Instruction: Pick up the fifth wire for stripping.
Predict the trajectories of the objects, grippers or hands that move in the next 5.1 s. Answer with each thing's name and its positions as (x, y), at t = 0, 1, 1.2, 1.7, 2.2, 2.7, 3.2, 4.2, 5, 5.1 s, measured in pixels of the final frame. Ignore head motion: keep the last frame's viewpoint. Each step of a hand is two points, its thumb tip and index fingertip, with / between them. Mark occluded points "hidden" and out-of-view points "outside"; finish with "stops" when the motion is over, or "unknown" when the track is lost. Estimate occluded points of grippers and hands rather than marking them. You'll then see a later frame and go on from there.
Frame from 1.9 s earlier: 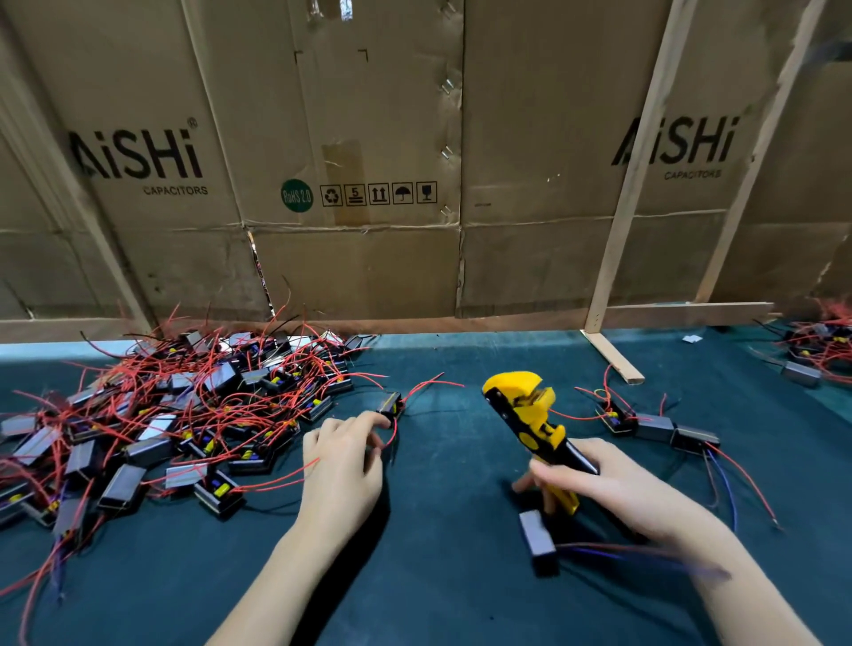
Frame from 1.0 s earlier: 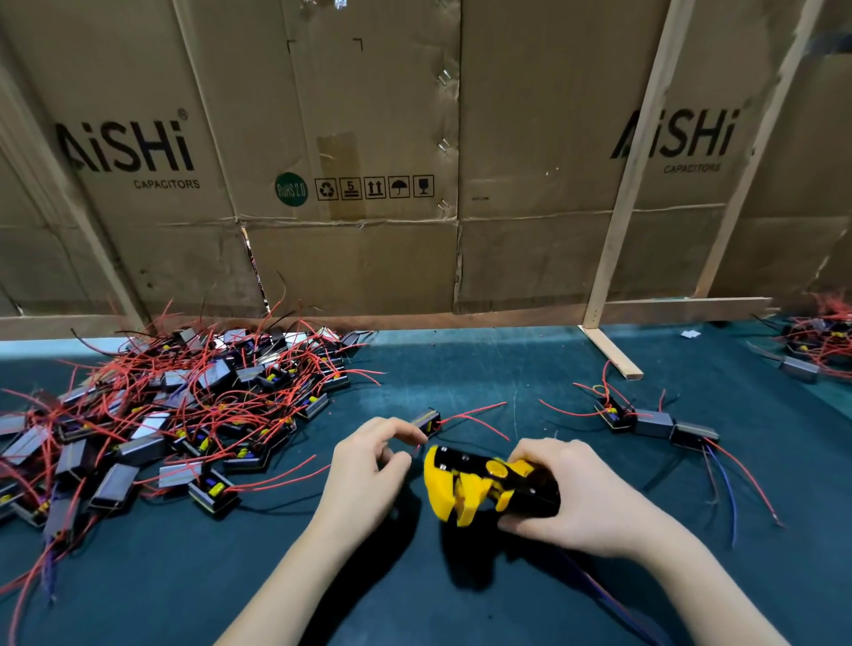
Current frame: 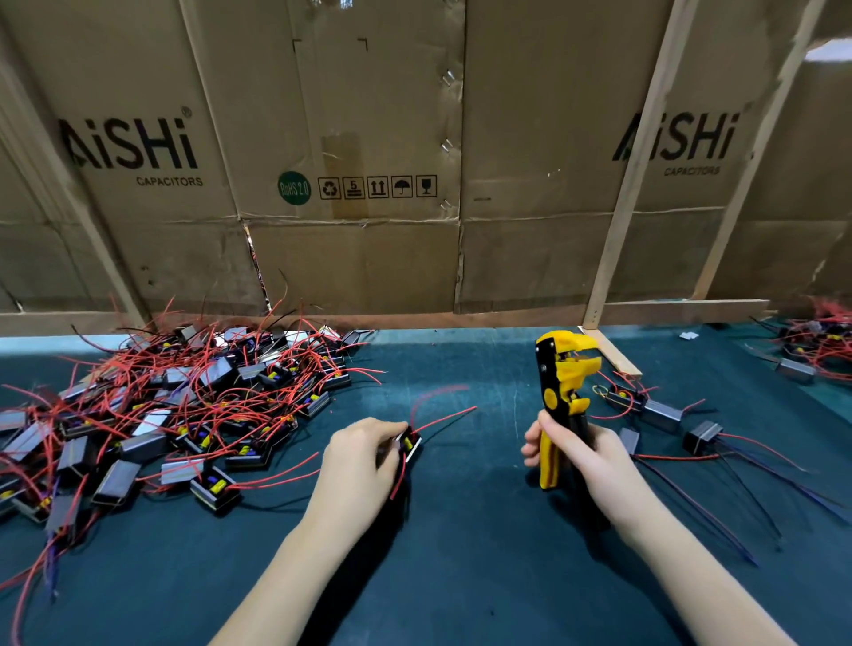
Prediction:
yellow and black wire stripper: (563, 393) (544, 402) (520, 419) (508, 419) (509, 419) (509, 422) (539, 408) (515, 415) (522, 408) (524, 409)
black module with red wires: (409, 444) (407, 466) (406, 465) (408, 471) (408, 470) (409, 472) (410, 481) (414, 457) stops
left hand: (395, 446)/(409, 439) (439, 456)/(439, 459) (435, 451)/(438, 458) (444, 461)/(450, 469) (441, 461)/(447, 474) (447, 464)/(450, 475) (422, 506)/(438, 476) (441, 454)/(439, 460) stops
right hand: (542, 423)/(528, 442) (513, 448)/(521, 463) (515, 450)/(554, 456) (524, 456)/(572, 436) (527, 457)/(572, 439) (526, 461)/(576, 463) (538, 436)/(593, 430) (522, 448)/(573, 440) (529, 440)/(582, 432) (530, 438)/(584, 433)

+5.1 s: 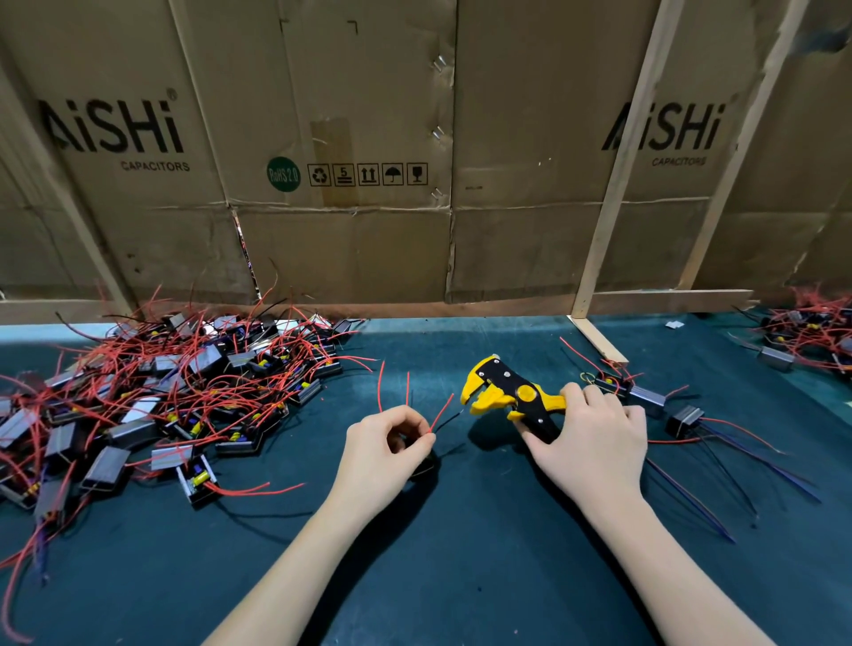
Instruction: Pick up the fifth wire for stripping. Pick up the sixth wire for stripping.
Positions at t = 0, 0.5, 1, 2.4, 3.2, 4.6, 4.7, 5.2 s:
yellow and black wire stripper: (513, 394) (503, 400) (497, 408) (540, 390) (541, 387) (593, 366) (580, 366) (559, 377)
black module with red wires: (403, 441) (402, 439) (404, 440) (620, 378) stops
black module with long red wires: (198, 481) (198, 481) (198, 481) (198, 481) (273, 442) (378, 435) (376, 434) (364, 427)
left hand: (430, 438)/(426, 444) (431, 436)/(427, 442) (433, 437)/(428, 443) (430, 439)/(438, 403) (296, 434)/(306, 433) (398, 436)/(403, 418) (398, 434)/(396, 426) (381, 411)/(383, 415)
right hand: (518, 423)/(571, 417) (510, 432)/(556, 423) (504, 425)/(548, 437) (527, 384)/(498, 438) (527, 381)/(497, 434) (548, 380)/(551, 396) (536, 389)/(542, 402) (519, 394)/(519, 425)

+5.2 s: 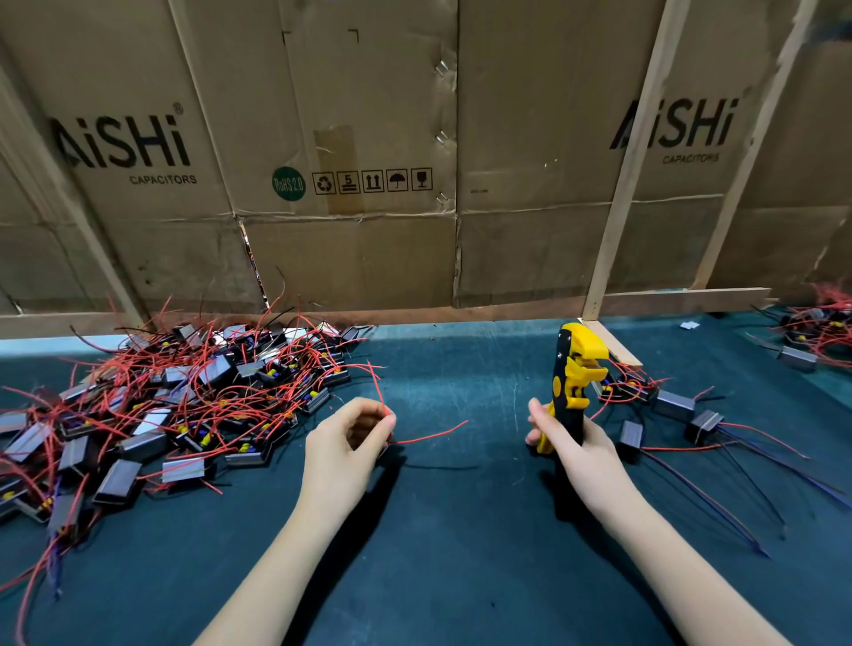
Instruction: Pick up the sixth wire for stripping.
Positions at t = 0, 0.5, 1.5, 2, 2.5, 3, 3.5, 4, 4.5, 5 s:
yellow and black wire stripper: (571, 384) (506, 416) (540, 386) (551, 381) (547, 384) (547, 382) (526, 395) (531, 394) (532, 394) (523, 404)
black module with long red wires: (373, 437) (371, 441) (368, 443) (369, 448) (398, 446) (411, 446) (390, 448) (406, 450) (423, 463) (425, 462)
left hand: (390, 421)/(391, 425) (388, 444)/(403, 434) (370, 457)/(365, 422) (393, 450)/(383, 440) (412, 447)/(404, 417) (424, 455)/(420, 450) (420, 450)/(431, 439) (403, 429)/(419, 450) (426, 463)/(431, 439) (433, 444)/(435, 445)
right hand: (529, 402)/(530, 434) (494, 452)/(522, 437) (512, 426)/(533, 443) (525, 418)/(545, 440) (513, 416)/(543, 443) (518, 417)/(546, 443) (528, 424)/(577, 415) (530, 426)/(578, 417) (534, 426)/(586, 413) (531, 435)/(588, 420)

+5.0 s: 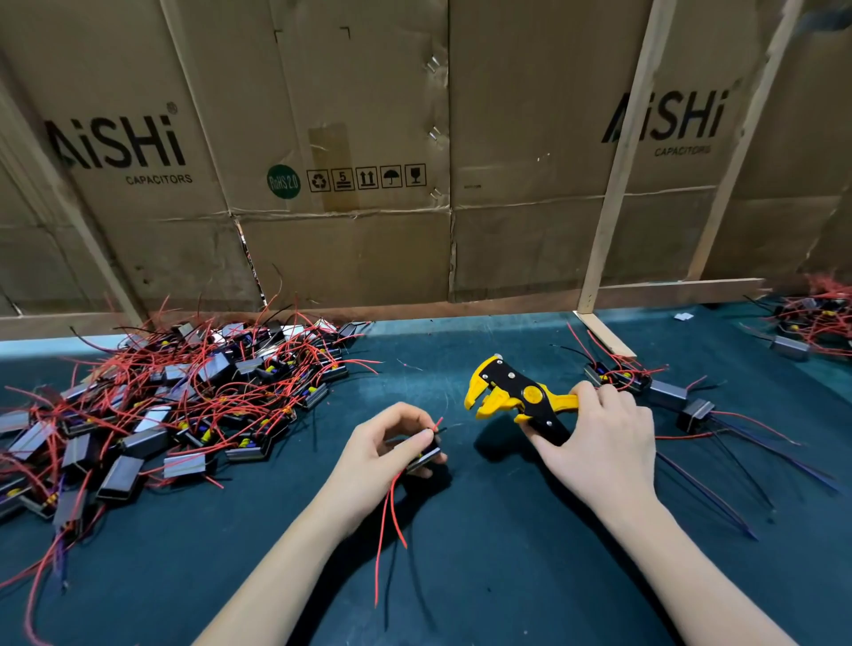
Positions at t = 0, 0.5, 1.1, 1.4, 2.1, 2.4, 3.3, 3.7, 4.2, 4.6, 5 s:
yellow and black wire stripper: (518, 396) (494, 405) (485, 412) (485, 414) (503, 407) (515, 401) (478, 416) (478, 422) (496, 402) (533, 379) (537, 396)
black module with long red wires: (421, 453) (424, 461) (418, 465) (418, 467) (409, 464) (415, 461) (416, 455) (416, 459) (424, 457) (465, 464) (550, 523)
left hand: (429, 436)/(431, 437) (442, 438)/(439, 448) (434, 445)/(438, 454) (435, 446)/(438, 453) (418, 448)/(427, 451) (420, 444)/(427, 452) (427, 434)/(430, 442) (425, 439)/(430, 448) (431, 439)/(433, 444) (443, 459)/(443, 438) (318, 410)/(319, 385)
right hand: (526, 426)/(582, 410) (502, 440)/(555, 419) (503, 448)/(550, 429) (509, 453)/(554, 442) (510, 438)/(563, 421) (517, 427)/(572, 421) (489, 448)/(539, 437) (489, 451)/(538, 446) (505, 440)/(556, 420) (514, 406)/(557, 420) (526, 404)/(509, 471)

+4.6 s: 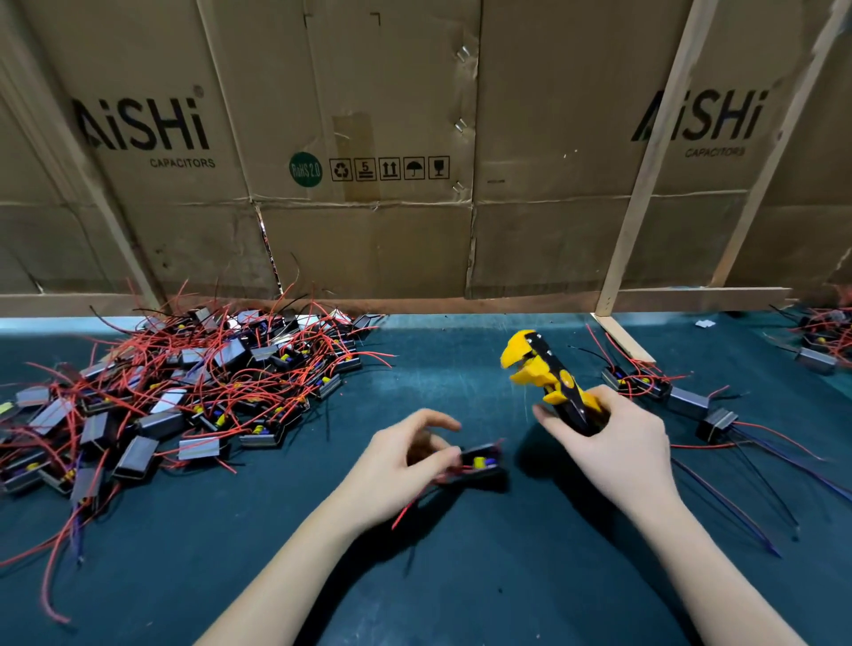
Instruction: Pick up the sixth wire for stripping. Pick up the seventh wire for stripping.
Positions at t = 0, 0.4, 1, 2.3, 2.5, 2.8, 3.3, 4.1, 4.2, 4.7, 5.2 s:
yellow and black wire stripper: (552, 380) (559, 397) (568, 378) (530, 405) (521, 404) (523, 402) (520, 405) (514, 409) (515, 411) (528, 397) (508, 405)
black module with long red wires: (479, 462) (568, 527) hidden (664, 468) stops
black module with red and black wires: (258, 438) (258, 438) (317, 396) (429, 468) (431, 470) (433, 471) (433, 471) (434, 471) (434, 471) (433, 471) (439, 475)
left hand: (457, 457)/(458, 435) (333, 400)/(334, 376) (345, 386)/(349, 381) (439, 442)/(436, 451) (441, 443)/(439, 452) (444, 445)/(442, 454) (440, 442)/(438, 451) (441, 443)/(439, 453) (441, 443)/(438, 453) (444, 441)/(444, 454) (445, 441)/(447, 462)
right hand: (532, 407)/(575, 422) (549, 405)/(527, 472) (553, 409)/(588, 416) (536, 434)/(583, 429) (532, 445)/(579, 435) (531, 441)/(581, 432) (527, 438)/(579, 430) (521, 441)/(570, 441) (518, 435)/(567, 440) (529, 428)/(582, 426) (515, 436)/(564, 426)

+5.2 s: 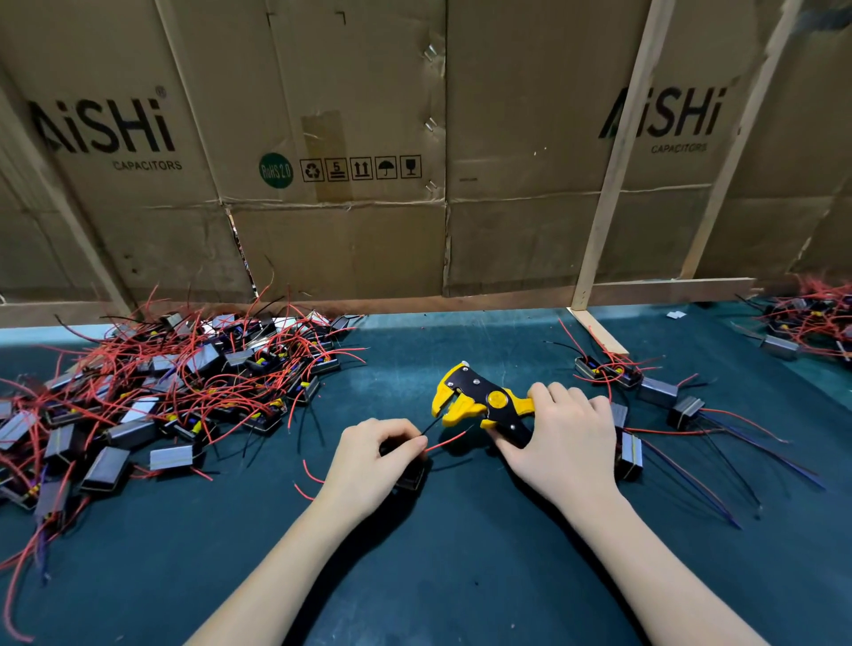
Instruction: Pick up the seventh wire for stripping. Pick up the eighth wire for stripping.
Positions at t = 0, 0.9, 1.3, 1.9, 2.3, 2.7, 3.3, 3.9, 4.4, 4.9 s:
yellow and black wire stripper: (485, 401) (484, 402) (536, 373) (592, 361) (510, 390) (573, 369) (516, 380) (496, 392) (511, 384) (515, 389)
black module with red and black wires: (410, 473) (411, 475) (407, 467) (535, 384) (561, 360) stops
small black module with red wires: (309, 390) (309, 390) (309, 390) (309, 390) (309, 390) (387, 432) (383, 415) (383, 425) (383, 425) (389, 447)
left hand: (422, 439)/(424, 460) (423, 444)/(423, 466) (428, 472)/(408, 419) (331, 395)/(322, 372) (318, 421)/(322, 417) (399, 435)/(417, 425) (392, 437)/(401, 432) (387, 438)/(408, 425) (402, 444)/(400, 442) (413, 437)/(412, 443)
right hand: (491, 431)/(539, 419) (501, 446)/(542, 442) (529, 393)/(575, 404) (551, 378)/(542, 406) (493, 416)/(486, 448) (531, 383)/(534, 408) (493, 407)/(522, 436) (484, 427)/(517, 437) (503, 411)/(549, 413) (516, 419)/(574, 414)

